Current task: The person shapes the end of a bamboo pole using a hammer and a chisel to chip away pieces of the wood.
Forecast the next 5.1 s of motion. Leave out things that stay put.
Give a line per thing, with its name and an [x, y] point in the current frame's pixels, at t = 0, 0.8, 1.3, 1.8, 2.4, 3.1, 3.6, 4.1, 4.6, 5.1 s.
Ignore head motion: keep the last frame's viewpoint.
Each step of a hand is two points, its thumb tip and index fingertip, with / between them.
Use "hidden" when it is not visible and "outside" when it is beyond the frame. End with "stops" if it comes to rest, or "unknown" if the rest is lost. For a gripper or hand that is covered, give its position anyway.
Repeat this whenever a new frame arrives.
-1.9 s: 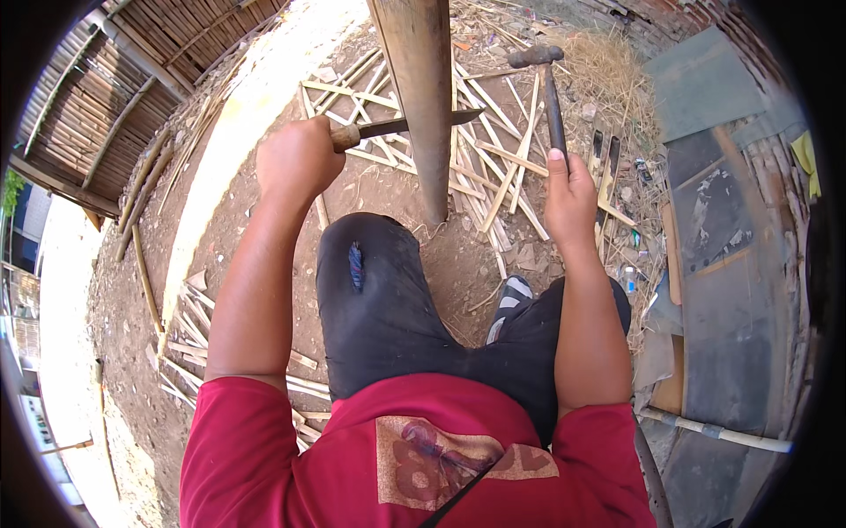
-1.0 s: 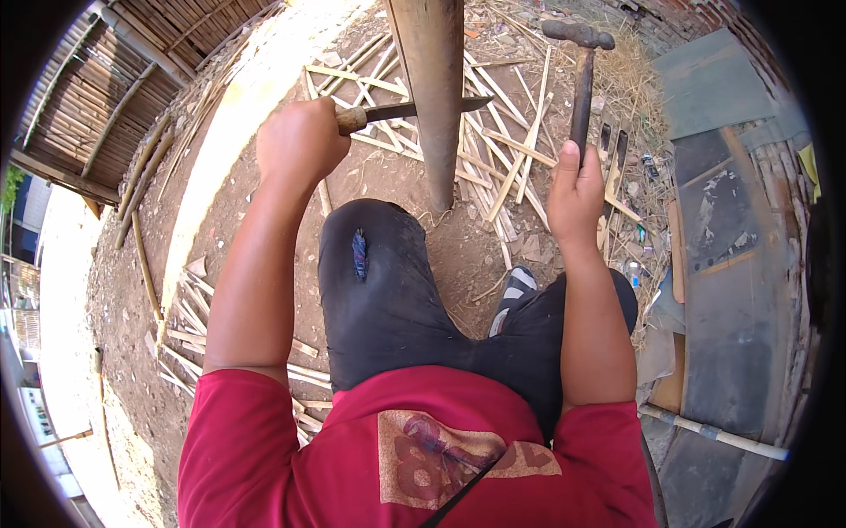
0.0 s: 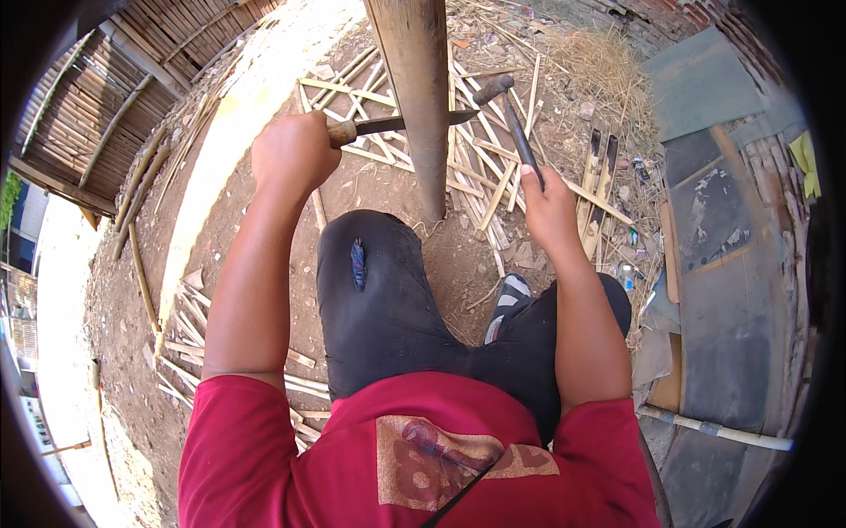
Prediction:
hammer: [516, 127] [512, 124] [564, 89] [538, 119] [485, 138] [499, 85] [462, 133] [465, 93] [460, 106] [437, 135]
knife with wooden handle: [379, 125] [381, 128] [379, 126] [383, 125] [417, 121] [425, 112] [408, 111] [398, 112] [394, 116] [389, 118]
thick bamboo pole: [420, 90] [422, 91] [422, 98] [427, 100] [475, 69] [470, 89] [464, 68] [441, 90] [437, 99] [442, 85]
left hand: [326, 140]/[316, 140] [324, 146]/[317, 140] [324, 148]/[314, 145] [326, 146]/[319, 140] [367, 148]/[355, 126] [369, 134]/[354, 128] [357, 137]/[345, 129] [343, 143]/[331, 131] [343, 146]/[332, 135] [340, 149]/[327, 134]
right hand: [525, 167]/[529, 181] [522, 163]/[523, 179] [546, 147]/[541, 160] [529, 166]/[533, 184] [499, 203]/[499, 200] [495, 162]/[501, 171] [478, 188]/[488, 197] [479, 167]/[491, 172] [462, 180]/[476, 190] [454, 188]/[469, 191]

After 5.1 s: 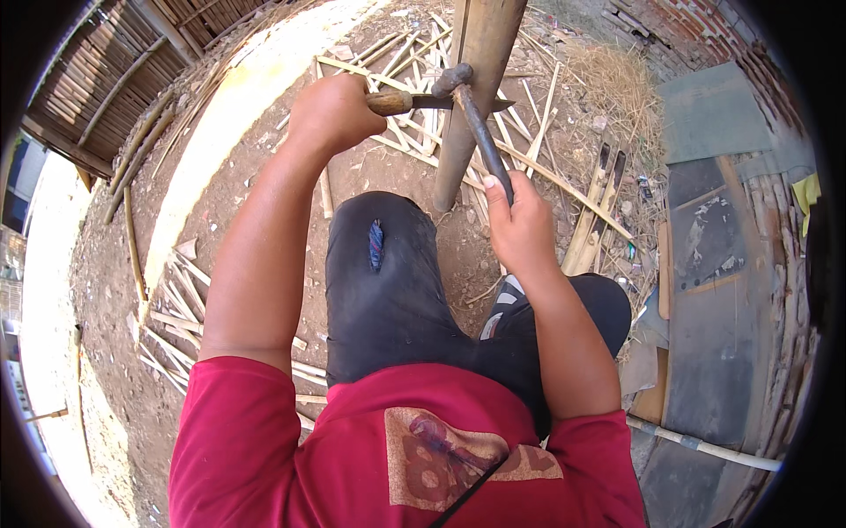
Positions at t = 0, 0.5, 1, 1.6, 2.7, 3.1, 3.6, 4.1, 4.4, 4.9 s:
hammer: [476, 124] [504, 89] [467, 118] [527, 91] [488, 97] [507, 83] [464, 141] [608, 98] [575, 114] [592, 121]
knife with wooden handle: [424, 100] [416, 97] [421, 103] [430, 102] [411, 107] [411, 109] [410, 116] [381, 122] [446, 109] [455, 109]
thick bamboo pole: [482, 77] [464, 93] [476, 81] [474, 93] [458, 97] [463, 90] [474, 81] [402, 77] [491, 71] [502, 70]
left hand: [370, 124]/[358, 107] [363, 122]/[350, 107] [367, 128]/[355, 112] [373, 132]/[362, 114] [359, 138]/[346, 124] [361, 139]/[348, 127] [365, 142]/[354, 131] [349, 152]/[334, 146] [402, 123]/[388, 115] [414, 127]/[407, 117]
right hand: [488, 178]/[499, 183] [505, 161]/[511, 170] [477, 178]/[490, 183] [521, 166]/[523, 170] [493, 172]/[505, 170] [506, 156]/[512, 162] [475, 193]/[484, 194] [604, 163]/[591, 165] [583, 158]/[579, 168] [599, 176]/[589, 179]

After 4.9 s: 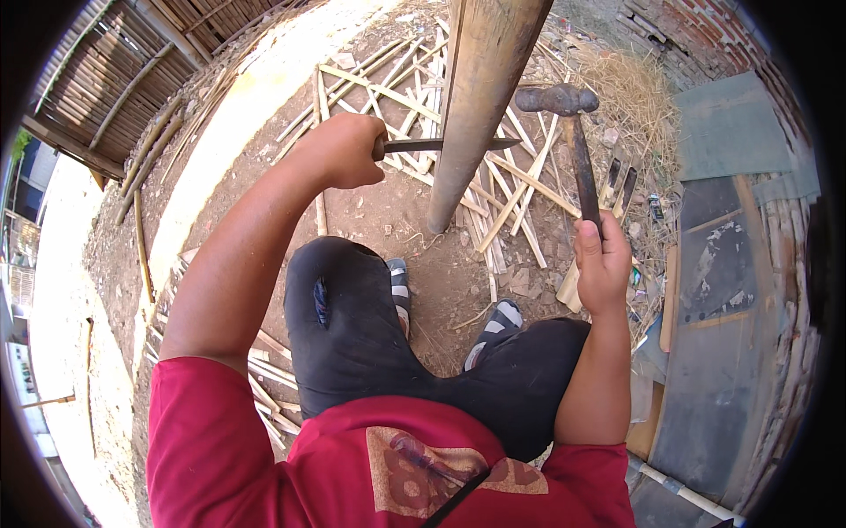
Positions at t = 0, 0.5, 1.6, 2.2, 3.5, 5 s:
hammer: [580, 156] [504, 145] [469, 157] [452, 170] [553, 144] [596, 122]
knife with wooden handle: [424, 145] [435, 147] [427, 138] [410, 141] [404, 143] [399, 143]
thick bamboo pole: [477, 98] [503, 99] [490, 98] [473, 97] [454, 98] [447, 112]
left hand: [378, 168]/[374, 155] [379, 169]/[360, 155] [369, 158]/[362, 155] [354, 164]/[347, 160] [351, 166]/[341, 161] [346, 172]/[337, 167]
right hand: [583, 222]/[574, 222] [516, 221]/[521, 216] [481, 219]/[493, 223] [473, 221]/[487, 221] [558, 193]/[560, 202] [559, 185]/[558, 200]

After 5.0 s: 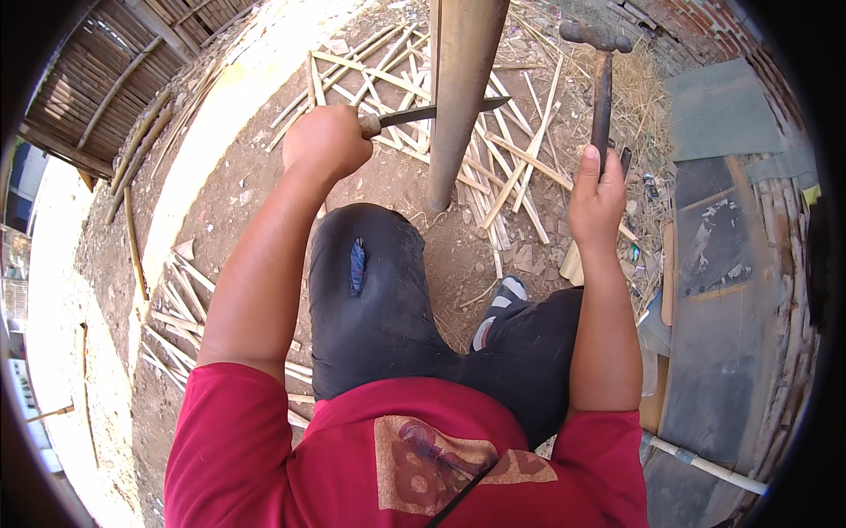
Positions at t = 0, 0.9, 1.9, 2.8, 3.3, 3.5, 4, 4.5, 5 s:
hammer: [603, 95] [552, 113] [537, 125] [603, 110] [545, 126] [608, 118] [533, 125] [595, 118] [533, 135]
right hand: [571, 153]/[569, 169] [563, 157]/[564, 173] [556, 164]/[561, 178] [564, 163]/[564, 175] [555, 169]/[556, 185] [574, 166]/[568, 181] [544, 167]/[547, 184] [563, 164]/[560, 181] [544, 176]/[547, 190]

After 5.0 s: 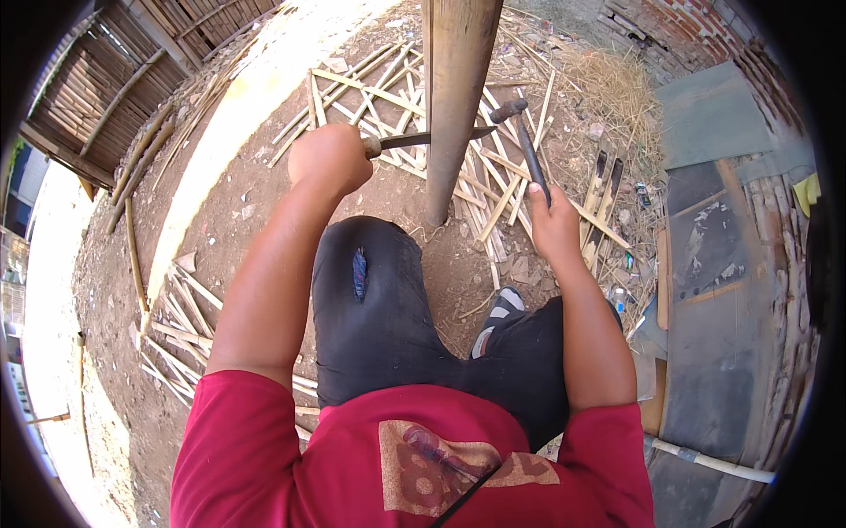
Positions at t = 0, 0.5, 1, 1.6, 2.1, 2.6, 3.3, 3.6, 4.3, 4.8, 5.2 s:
hammer: [527, 145] [612, 115] [608, 130] [607, 132] [551, 151] [572, 142] [546, 145] [536, 158] [558, 149] [557, 144] [543, 141]
knife with wooden handle: [408, 140] [441, 142] [459, 146] [450, 139] [435, 142] [433, 144] [428, 150] [425, 149] stops
thick bamboo pole: [453, 92] [496, 88] [523, 99] [506, 96] [491, 95] [488, 93] [485, 96] [480, 97] [473, 93] [466, 92] [472, 95]
left hand: [358, 163]/[349, 160] [398, 171]/[388, 166] [408, 170]/[401, 163] [399, 163]/[393, 156] [384, 165]/[380, 159] [379, 162]/[374, 158] [371, 165]/[366, 160] [371, 163]/[365, 159] [375, 161]/[361, 157] [374, 157]/[361, 155] [373, 154]/[363, 153]
right hand: [538, 184]/[542, 197] [600, 160]/[590, 175] [597, 178]/[592, 190] [594, 178]/[591, 194] [566, 188]/[569, 206] [574, 184]/[572, 203] [558, 186]/[559, 205] [556, 192]/[559, 210] [564, 184]/[553, 197] [558, 180]/[545, 203] [546, 180]/[539, 202]

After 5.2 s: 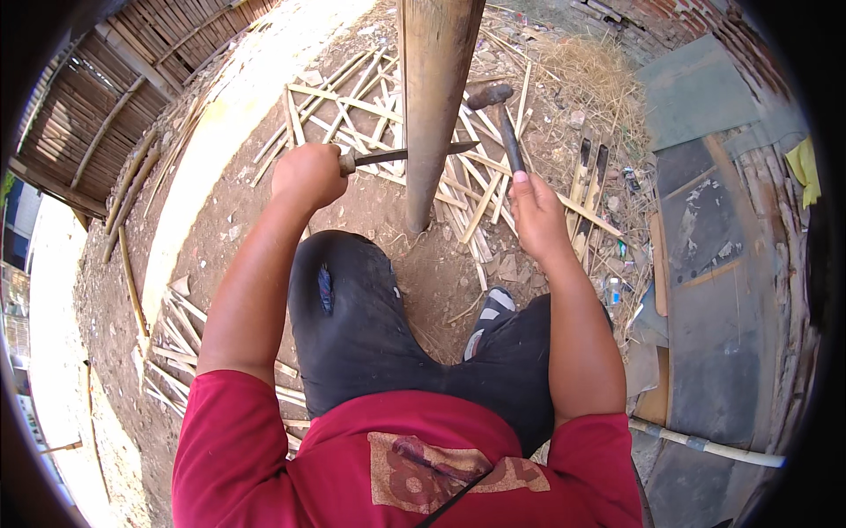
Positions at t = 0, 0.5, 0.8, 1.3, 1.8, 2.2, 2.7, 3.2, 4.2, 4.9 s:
hammer: [509, 136] [526, 131] [531, 122] [516, 149] [543, 125] [532, 139] [523, 141] [525, 144] [555, 114] [539, 114]
knife with wooden handle: [386, 157] [380, 157] [386, 164] [402, 165] [394, 163] [398, 165] [394, 169] stops
thick bamboo pole: [432, 98] [424, 109] [434, 105] [456, 107] [440, 109] [447, 114] [444, 112] [438, 116] [435, 111] [430, 116]
left hand: [338, 169]/[330, 170] [332, 177]/[326, 172] [343, 191]/[339, 185] [359, 191]/[354, 184] [353, 190]/[346, 184] [354, 192]/[348, 185] [351, 192]/[345, 187] stops
right hand: [515, 176]/[512, 199] [522, 173]/[512, 199] [526, 167]/[513, 193] [534, 175]/[528, 201] [537, 173]/[528, 201] [536, 176]/[528, 202] [535, 174]/[531, 203] [538, 173]/[528, 200] [542, 163]/[528, 191] [533, 162]/[518, 190]

